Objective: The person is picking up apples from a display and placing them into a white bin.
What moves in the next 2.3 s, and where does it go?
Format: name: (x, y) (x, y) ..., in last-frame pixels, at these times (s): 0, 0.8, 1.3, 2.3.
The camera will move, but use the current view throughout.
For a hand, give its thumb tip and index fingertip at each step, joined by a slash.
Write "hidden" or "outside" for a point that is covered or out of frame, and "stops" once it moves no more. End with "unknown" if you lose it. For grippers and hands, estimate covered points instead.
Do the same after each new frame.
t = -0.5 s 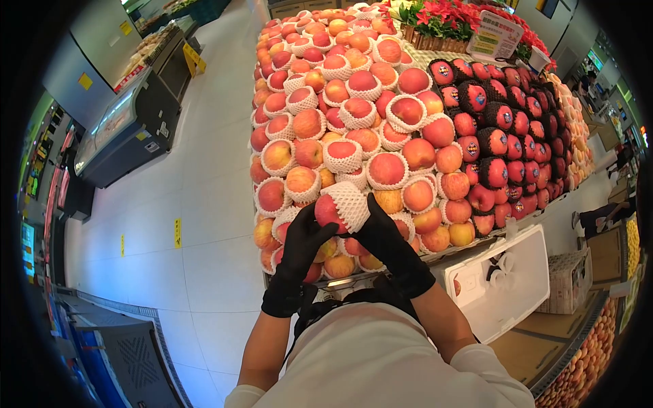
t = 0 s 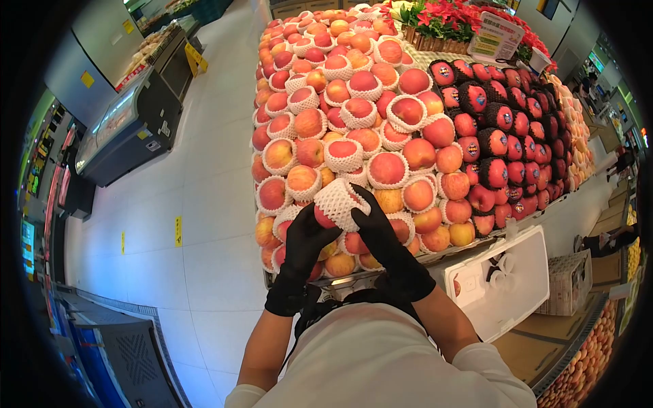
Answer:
red apple: (336, 208) (344, 212) (351, 219) (364, 202)
white foam net sleeve: (342, 204) (346, 211) (350, 215) (319, 214)
left hand: (337, 230)/(327, 203) (331, 211)/(335, 196) (357, 233)/(336, 188) (321, 224)/(315, 205)
right hand: (351, 211)/(349, 187) (349, 229)/(364, 185) (370, 209)/(355, 195) (378, 201)/(366, 194)

